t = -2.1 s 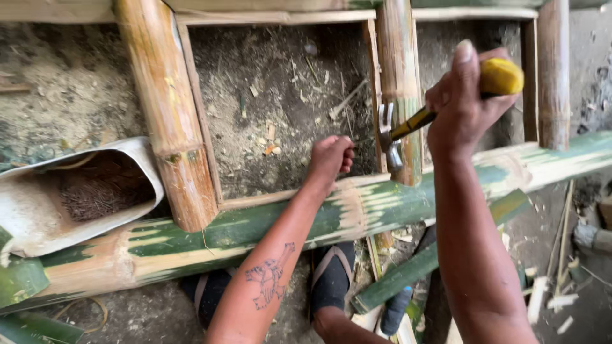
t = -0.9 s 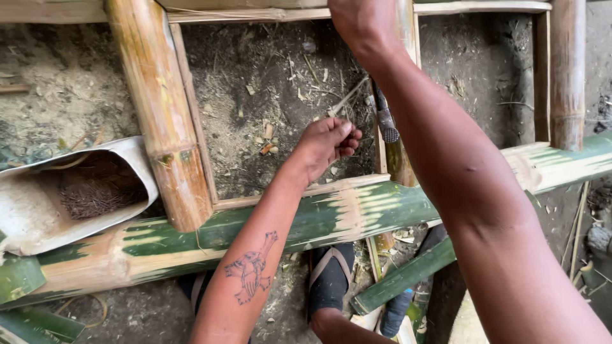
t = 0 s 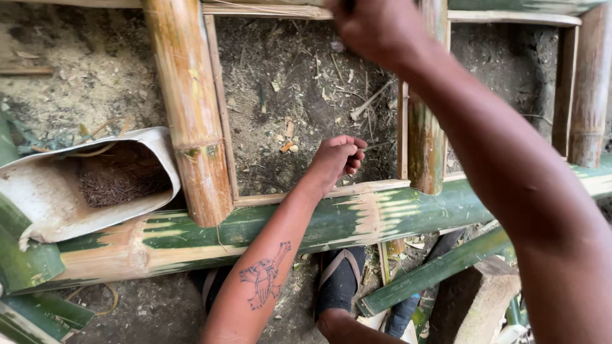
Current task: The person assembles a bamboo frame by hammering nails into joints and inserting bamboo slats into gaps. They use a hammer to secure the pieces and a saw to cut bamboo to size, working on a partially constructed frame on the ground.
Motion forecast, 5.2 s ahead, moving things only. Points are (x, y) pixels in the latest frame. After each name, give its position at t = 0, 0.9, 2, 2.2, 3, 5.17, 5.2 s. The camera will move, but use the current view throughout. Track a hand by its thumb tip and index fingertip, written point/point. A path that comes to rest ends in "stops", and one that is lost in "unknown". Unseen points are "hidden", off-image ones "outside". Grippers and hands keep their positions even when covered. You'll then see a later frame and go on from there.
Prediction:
claw hammer with yellow and black handle: (368, 54) (364, 84) (432, 55) (377, 65) (469, 73) (417, 86) (413, 90)
left hand: (355, 150)/(365, 149) (351, 147)/(361, 145) (363, 126)/(373, 126) (367, 122)/(376, 123) (360, 114)/(369, 122) (380, 108)/(391, 125) (378, 108)/(389, 124)
right hand: (326, 12)/(336, 24) (308, 88)/(319, 94) (383, 20)/(406, 33) (326, 57)/(341, 51) outside/(496, 4) outside/(413, 16) outside/(408, 18)

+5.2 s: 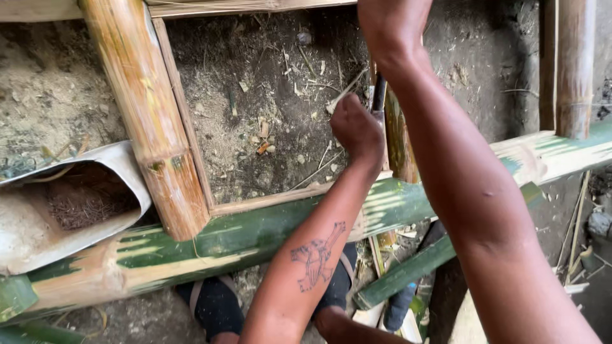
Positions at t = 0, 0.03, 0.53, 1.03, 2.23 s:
left hand: (346, 103)/(358, 119) (344, 103)/(356, 118) (339, 95)/(352, 108) (360, 88)/(373, 96) (357, 102)/(374, 114)
right hand: outside/(369, 3) outside/(364, 6) (311, 8)/(311, 29) (284, 18)/(279, 24) outside

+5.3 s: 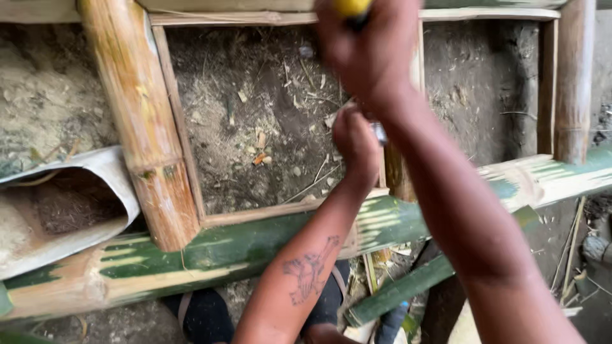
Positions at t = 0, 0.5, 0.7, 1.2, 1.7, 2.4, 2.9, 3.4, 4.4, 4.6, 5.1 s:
claw hammer with yellow and black handle: (368, 72) (374, 88) (376, 95) (381, 112) (432, 143) (375, 37) (415, 47) (412, 41) (401, 99) (401, 89) (389, 66)
left hand: (353, 98)/(365, 103) (355, 80)/(376, 96) (345, 75)/(365, 89) (349, 82)/(365, 89) (364, 99)/(370, 104) (315, 77)/(318, 91) (333, 43)/(342, 57) (381, 27)/(384, 34) (344, 5)/(340, 10) (332, 2)/(327, 28) (316, 13)/(323, 30)

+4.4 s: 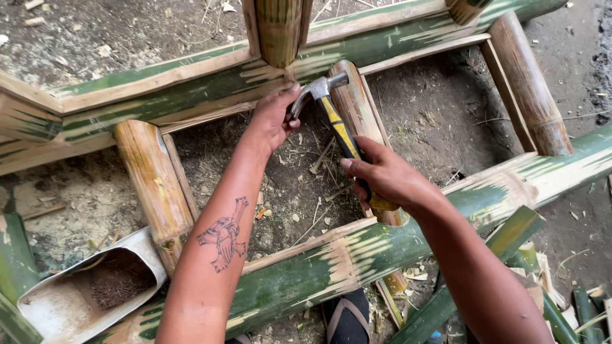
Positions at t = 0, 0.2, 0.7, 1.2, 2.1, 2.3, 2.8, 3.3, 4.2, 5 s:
claw hammer with yellow and black handle: (346, 141) (340, 135) (333, 122) (299, 117) (327, 117) (344, 132) (282, 116) (324, 107) (374, 111) (363, 237)
left hand: (294, 89)/(293, 93) (284, 90)/(288, 106) (280, 98)/(289, 107) (270, 119)/(278, 124) (274, 131)/(282, 137) (276, 125)/(283, 129) (260, 141)/(275, 143) (278, 143)/(286, 147) (282, 125)/(291, 129) (268, 200)/(268, 212)
right hand: (343, 164)/(344, 146) (329, 153)/(331, 139) (328, 159)/(341, 127) (281, 132)/(299, 119) (308, 127)/(313, 122) (335, 139)/(336, 133) (257, 123)/(271, 127) (304, 122)/(315, 120) (365, 127)/(349, 118) (377, 341)/(366, 278)

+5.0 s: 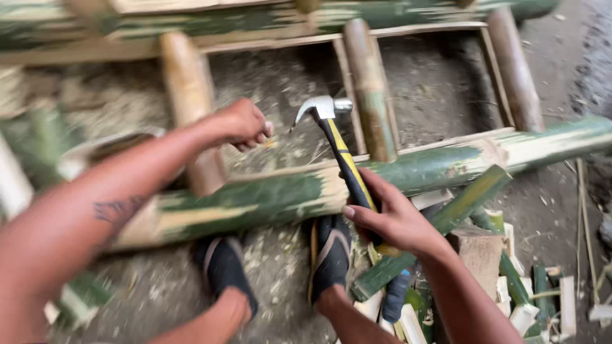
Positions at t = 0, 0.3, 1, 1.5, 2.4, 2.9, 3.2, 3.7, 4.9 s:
claw hammer with yellow and black handle: (349, 170) (276, 188) (198, 248) (184, 288) (175, 265) stops
long narrow bamboo slat: hidden hidden hidden hidden (62, 200) (296, 162) (325, 115) (416, 126) (412, 132)
wide bamboo slat, green outside and pale inside: (29, 179) (29, 179) (29, 179) (29, 179) (29, 179) (29, 179) (29, 179) (29, 179) outside
left hand: (271, 124)/(270, 136) (145, 148)/(132, 130) (71, 265)/(61, 256) (40, 342)/outside (79, 336)/(53, 329) (186, 168)/(184, 147) (296, 143)/(286, 147) (264, 136)/(269, 136) (25, 160)/(30, 152)
right hand: (347, 213)/(346, 173) (278, 259)/(273, 236) (188, 279)/(164, 267) outside (140, 264)/(107, 237) (363, 194)/(360, 186) (357, 202)/(357, 177) (407, 166)/(423, 147) (164, 255)/(147, 236)

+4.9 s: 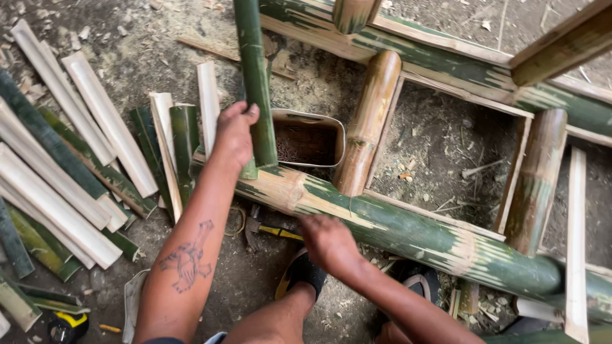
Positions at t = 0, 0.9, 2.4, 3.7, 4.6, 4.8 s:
wide bamboo slat, green outside and pale inside: (255, 76) (383, 140) (391, 131) (393, 123) (390, 129) (393, 122)
left hand: (256, 111)/(260, 107) (389, 139)/(382, 153) (391, 155)/(389, 121) (341, 168)/(341, 170) (398, 125)/(381, 92) (399, 121)/(387, 86)
right hand: (309, 228)/(304, 207) (385, 213)/(391, 233) (400, 216)/(395, 208) (358, 186)/(366, 170) (453, 256)/(449, 249) (447, 262)/(443, 252)

